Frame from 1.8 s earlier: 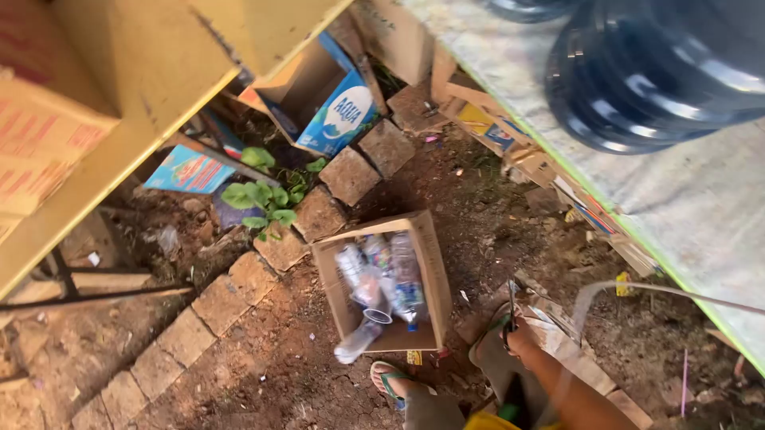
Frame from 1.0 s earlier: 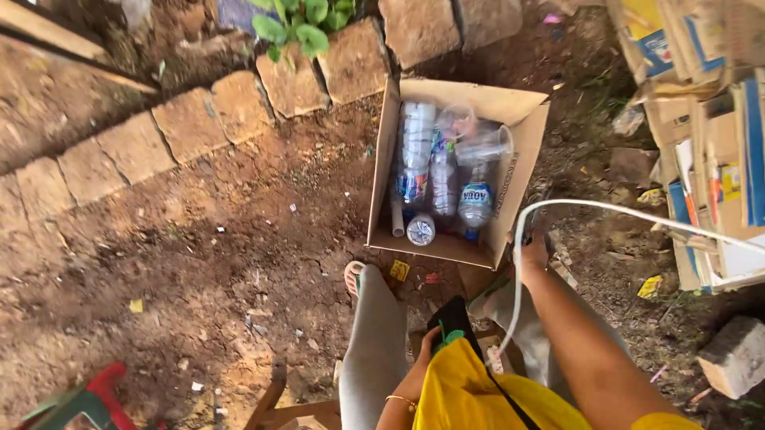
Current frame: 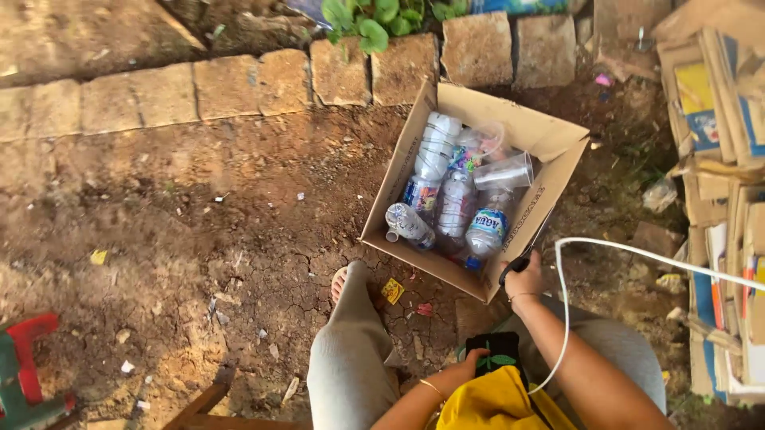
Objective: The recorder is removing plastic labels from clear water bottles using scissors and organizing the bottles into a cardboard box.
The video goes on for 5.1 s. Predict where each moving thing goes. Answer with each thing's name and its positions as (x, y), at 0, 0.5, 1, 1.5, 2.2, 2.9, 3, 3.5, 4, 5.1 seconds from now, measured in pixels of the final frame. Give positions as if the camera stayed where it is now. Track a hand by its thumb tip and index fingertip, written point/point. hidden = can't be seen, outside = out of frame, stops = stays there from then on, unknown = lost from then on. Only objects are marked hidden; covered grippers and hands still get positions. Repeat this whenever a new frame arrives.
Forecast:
black-handled scissors: (521, 259) (529, 245) (503, 266) (511, 260) (479, 383) outside outside outside outside outside
large clear Aqua bottle: (491, 215) (491, 215) (494, 253) (492, 266) (410, 382) (354, 343) (351, 338) (364, 337) (368, 328) (371, 332)
open cardboard box: (469, 191) (460, 227) (468, 247) stops
blue Aqua plastic label: (486, 226) (486, 226) (498, 251) (499, 253) (431, 327) (396, 309) (394, 306) (397, 306) (401, 301) (400, 301)
left hand: (491, 382)/(486, 345) (483, 396)/(485, 357) (486, 395)/(484, 359) (475, 370)/(461, 344) (441, 374)/(433, 323) (399, 355)/(381, 313) (399, 353)/(377, 311) (400, 348)/(384, 307) (395, 349)/(390, 311) (396, 343)/(394, 305)
right hand: (502, 263)/(527, 248) (518, 252)/(525, 241) (503, 275)/(512, 256) (505, 276)/(524, 261) (472, 406)/(481, 386) outside outside outside outside outside

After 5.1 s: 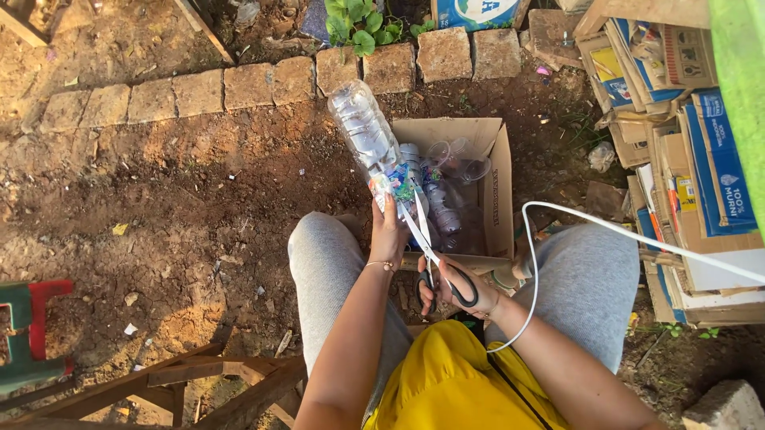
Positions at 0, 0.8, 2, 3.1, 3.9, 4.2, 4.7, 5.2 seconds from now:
black-handled scissors: (430, 254) (434, 253) (429, 251) (430, 257) (433, 248) (447, 228) (457, 229) (500, 210)
large clear Aqua bottle: (374, 155) (355, 151) (390, 152) (375, 147) (383, 152) (431, 165) (410, 164) (472, 179)
blue Aqua plastic label: (392, 188) (377, 186) (404, 184) (393, 189) (397, 190) (433, 210) (418, 200) (446, 215)
left hand: (389, 197)/(388, 185) (385, 198)/(362, 186) (396, 196)/(399, 187) (392, 200)/(377, 186) (395, 200)/(384, 185) (429, 219)/(413, 200) (402, 207)/(402, 194) (421, 214)/(432, 227)
right hand: (445, 258)/(420, 273) (459, 244)/(426, 269) (440, 259)/(413, 266) (439, 263)/(423, 278) (444, 250)/(424, 269) (447, 237)/(430, 243) (436, 254)/(444, 240) (462, 224)/(481, 213)

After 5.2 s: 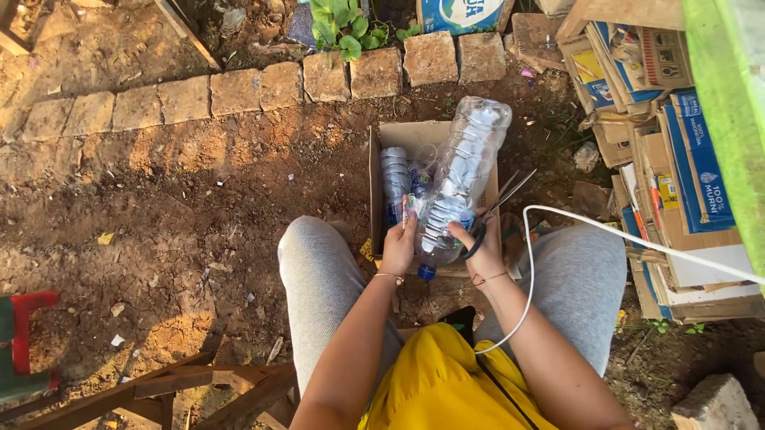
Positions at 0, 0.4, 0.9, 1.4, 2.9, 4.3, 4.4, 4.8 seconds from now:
black-handled scissors: (489, 211) (482, 209) (474, 212) (471, 221) (496, 199) (496, 202) (499, 202) (478, 213)
large clear Aqua bottle: (460, 182) (452, 190) (448, 195) (439, 184) (449, 186) (447, 190) (453, 192) (446, 191)
blue Aqua plastic label: (436, 217) (429, 221) (425, 229) (443, 217) stops
left hand: (412, 217)/(423, 230) (405, 213)/(417, 226) (393, 218)/(405, 232) (414, 213)/(418, 198) (408, 202)/(454, 220) stops
right hand: (452, 226)/(470, 214) (457, 230)/(459, 213) (460, 238)/(452, 228) (446, 225)/(462, 198) (468, 212)/(476, 202) (465, 220)/(477, 209) (466, 221)/(478, 209) (464, 230)/(477, 209)

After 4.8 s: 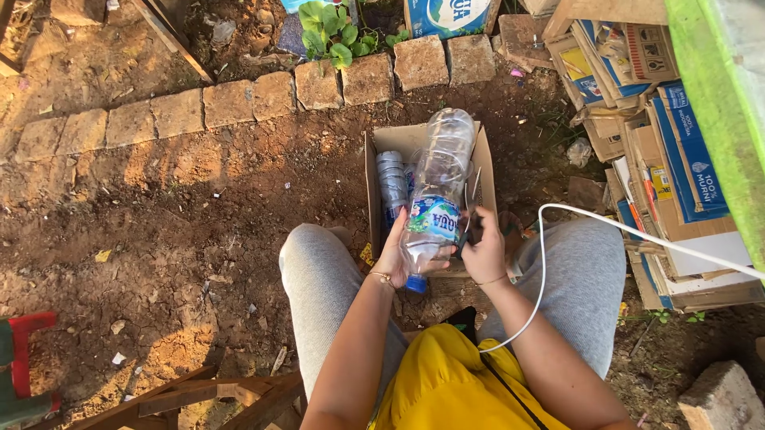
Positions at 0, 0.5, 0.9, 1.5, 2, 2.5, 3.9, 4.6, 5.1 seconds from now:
black-handled scissors: (470, 215) (473, 201) (475, 200) (477, 207) (533, 204) (571, 217) hidden (650, 218) (506, 227)
large clear Aqua bottle: (438, 195) (444, 212) (442, 209) (444, 208) (426, 191) (431, 189) (390, 195) (450, 196) (450, 196)
small crumpled clear bottle: hidden hidden hidden hidden hidden hidden hidden (409, 254) (418, 219)
blue Aqua plastic label: (433, 219) (439, 240) (437, 236) (440, 235) (475, 216) (521, 206) hidden hidden hidden
left hand: (399, 206)/(444, 221) (427, 226)/(425, 226) (429, 227)/(422, 223) (425, 220)/(430, 219) (395, 208)/(434, 212) (387, 213)/(438, 211) (396, 219)/(374, 215) (410, 251)/(401, 227) (421, 222)/(409, 195)
right hand: (457, 232)/(469, 211) (450, 226)/(465, 209) (456, 225)/(474, 205) (456, 233)/(463, 212) (510, 214)/(511, 203) (576, 202)/(574, 196) outside (604, 223)/(627, 213) (499, 244)/(506, 224)

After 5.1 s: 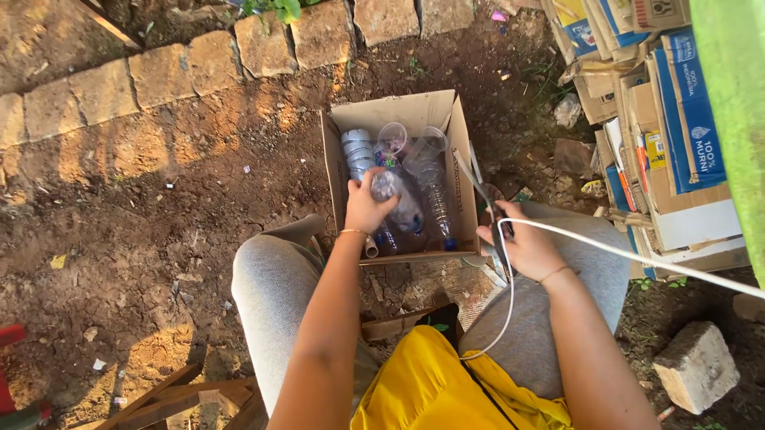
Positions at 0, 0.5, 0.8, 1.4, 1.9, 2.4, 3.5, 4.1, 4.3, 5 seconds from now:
black-handled scissors: (490, 209) (472, 201) (410, 233) (419, 227) (417, 231) (419, 231) (409, 231) (414, 226) (417, 226) (448, 207)
small crumpled clear bottle: (394, 198) (399, 173) (357, 158) (337, 167) (334, 167) (331, 162) (333, 169) (365, 178) (364, 177) (404, 179)
small blue plastic label: hidden (427, 215) (369, 191) (349, 195) (351, 192) (347, 190) (349, 194) (374, 200) (374, 199) (405, 209)
left hand: (398, 202)/(382, 172) (399, 202)/(373, 164) (353, 193)/(364, 178) (345, 191)/(332, 183) (356, 192)/(335, 186) (355, 191)/(333, 185) (357, 190)/(337, 184) (384, 200)/(359, 196) (382, 199)/(359, 195) (404, 209)/(397, 191)
right hand: (482, 229)/(490, 204) (435, 238)/(459, 211) (407, 262)/(416, 228) (418, 255)/(429, 223) (413, 255)/(427, 229) (414, 254)/(428, 228) (406, 252)/(421, 228) (411, 246)/(424, 227) (416, 245)/(425, 229) (426, 223)/(433, 204)

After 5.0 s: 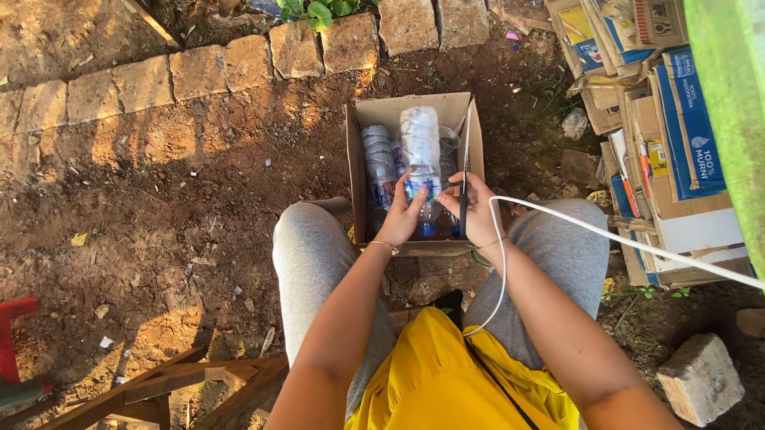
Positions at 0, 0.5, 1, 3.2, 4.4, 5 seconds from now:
black-handled scissors: (464, 185) (458, 183) (440, 195) hidden (471, 164) (454, 177)
small crumpled clear bottle: (421, 165) (410, 172) (407, 176) (427, 169) stops
ribbed bottle with red and blue label: (379, 165) (379, 165) (379, 165) (379, 165) (369, 135) outside
small blue plastic label: (422, 188) (422, 199) (415, 210) hidden hidden hidden
left hand: (421, 188)/(415, 173) (431, 195)/(404, 170) (415, 182)/(402, 173) (367, 182)/(362, 175) (386, 216)/(361, 218) (368, 157)/(366, 160)
right hand: (442, 199)/(450, 182) (438, 202)/(448, 186) (429, 218)/(434, 202) unknown

